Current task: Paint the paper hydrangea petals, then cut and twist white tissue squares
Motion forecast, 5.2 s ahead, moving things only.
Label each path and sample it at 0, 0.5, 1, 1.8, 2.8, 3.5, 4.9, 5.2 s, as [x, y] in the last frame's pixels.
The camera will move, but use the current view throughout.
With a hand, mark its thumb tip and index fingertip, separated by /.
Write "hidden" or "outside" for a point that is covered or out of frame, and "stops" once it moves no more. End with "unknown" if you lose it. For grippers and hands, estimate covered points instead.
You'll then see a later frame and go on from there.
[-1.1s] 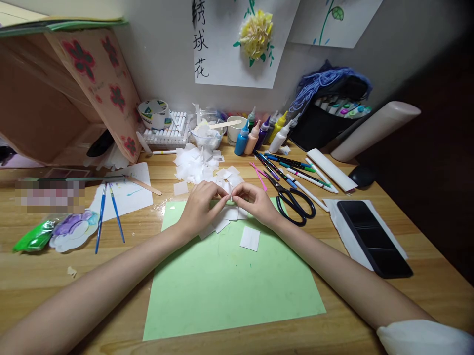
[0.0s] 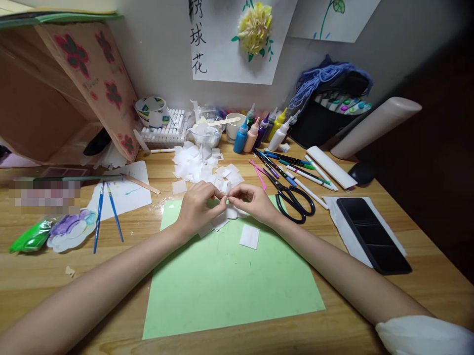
right hand: [228, 200]/[228, 199] [229, 200]/[229, 200] [229, 200]/[230, 201] [236, 191]/[236, 191] [232, 198]/[223, 193] [231, 196]/[226, 196] [230, 198]/[230, 197] [231, 199]/[231, 200]

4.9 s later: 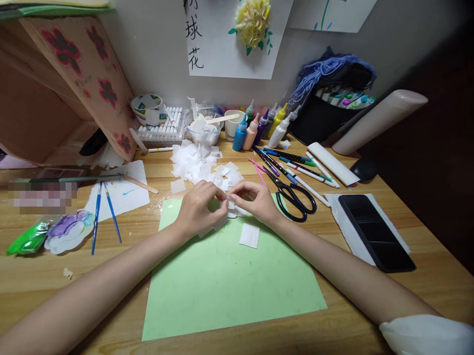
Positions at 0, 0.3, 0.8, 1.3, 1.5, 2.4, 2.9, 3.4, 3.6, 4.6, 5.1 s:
white tissue square: [229, 200] [228, 200] [229, 190] [227, 196] [226, 197] [229, 194] [229, 191] [230, 192] [229, 190] hidden hidden
left hand: [224, 201]/[223, 202] [226, 202]/[224, 202] [219, 193]/[220, 198] [223, 195]/[219, 201] [225, 195]/[218, 201] [227, 193]/[220, 208] [222, 188]/[218, 204] [228, 195]/[222, 206] [224, 190]/[218, 204] unknown
right hand: [229, 197]/[229, 196] [230, 198]/[230, 199] [238, 186]/[240, 187] [224, 202]/[235, 200] [223, 206]/[235, 202] [233, 191]/[237, 200] [236, 186]/[240, 196] [234, 189]/[236, 199] [235, 188]/[239, 199] [230, 203]/[231, 195] [230, 207]/[229, 209]

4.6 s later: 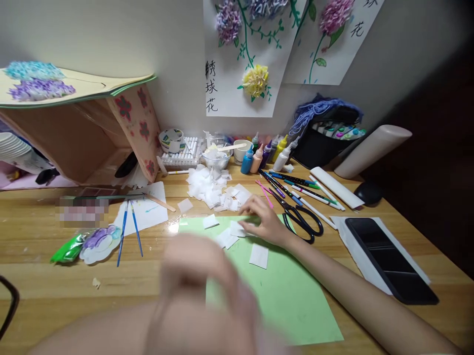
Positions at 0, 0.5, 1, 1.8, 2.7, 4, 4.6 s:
white tissue square: [250, 223] [248, 228] [243, 217] [241, 206] [245, 205] hidden hidden
white tissue square: [210, 222] [210, 222] hidden hidden [218, 208] [237, 214] [244, 221]
right hand: [242, 222]/[242, 214] [241, 226]/[240, 228] [244, 213]/[246, 215] [243, 213]/[243, 205] [246, 202]/[246, 204] [241, 215]/[237, 212] [242, 217]/[241, 216]

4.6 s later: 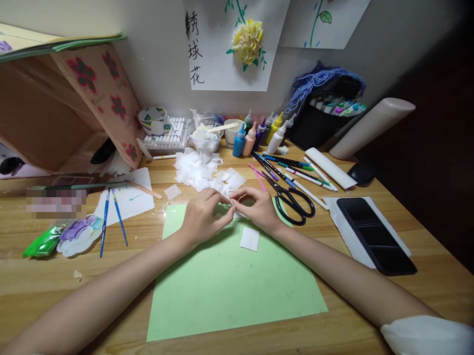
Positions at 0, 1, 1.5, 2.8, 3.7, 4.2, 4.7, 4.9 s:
white tissue square: [234, 206] [229, 200] [225, 197] [227, 200] stops
left hand: [232, 207]/[228, 205] [224, 201]/[223, 206] [221, 196]/[219, 202] [224, 199]/[221, 201] stops
right hand: [231, 202]/[230, 201] [235, 195]/[236, 197] [243, 184]/[245, 179] [228, 200]/[225, 200] [230, 201]/[226, 203] [231, 200]/[228, 203] [231, 204]/[231, 203] [232, 201]/[233, 202]

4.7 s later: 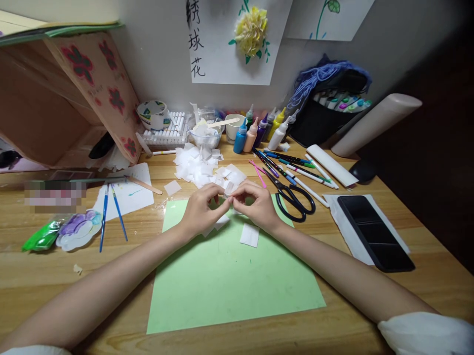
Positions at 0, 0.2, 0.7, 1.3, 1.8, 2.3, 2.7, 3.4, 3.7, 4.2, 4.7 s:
white tissue square: [231, 199] [229, 198] [229, 182] [230, 191] [229, 193] [229, 197] [220, 185] hidden hidden hidden hidden
white tissue square: [221, 220] [221, 220] [221, 220] [221, 220] [221, 220] [221, 220] [221, 220] [221, 220] [218, 218] [219, 219] [229, 201]
left hand: [229, 199]/[228, 201] [227, 197]/[228, 201] [220, 189]/[220, 198] [223, 192]/[222, 188] [228, 195]/[226, 196] [226, 196]/[226, 198] [209, 180]/[209, 188] [193, 184]/[192, 175] [197, 183]/[196, 175] [205, 185]/[207, 179] [223, 193]/[221, 200]
right hand: [231, 200]/[231, 199] [232, 198]/[233, 198] [240, 185]/[243, 187] [232, 191]/[236, 193] [230, 194]/[231, 196] [229, 197]/[232, 199] [236, 188]/[241, 191] [225, 222]/[223, 220] [227, 214]/[227, 217] [226, 214]/[225, 217] [235, 195]/[235, 195]

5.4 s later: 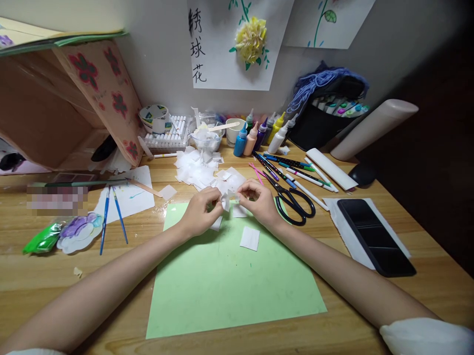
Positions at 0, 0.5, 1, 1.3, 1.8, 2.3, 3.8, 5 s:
white tissue square: [226, 201] [234, 202] [230, 203] [228, 203] [230, 202] [229, 205] [229, 203] [227, 211]
left hand: [222, 203]/[216, 211] [230, 206]/[229, 204] [225, 202]/[225, 204] [221, 193]/[224, 206] [227, 201]/[225, 206] [231, 202]/[232, 205] [230, 198]/[227, 201] [228, 200]/[228, 204]
right hand: [236, 195]/[237, 195] [234, 196]/[236, 197] [232, 200]/[234, 201] [237, 202]/[235, 204] [232, 203]/[234, 198] [232, 201]/[236, 201] [233, 200]/[231, 200] [244, 188]/[245, 188]

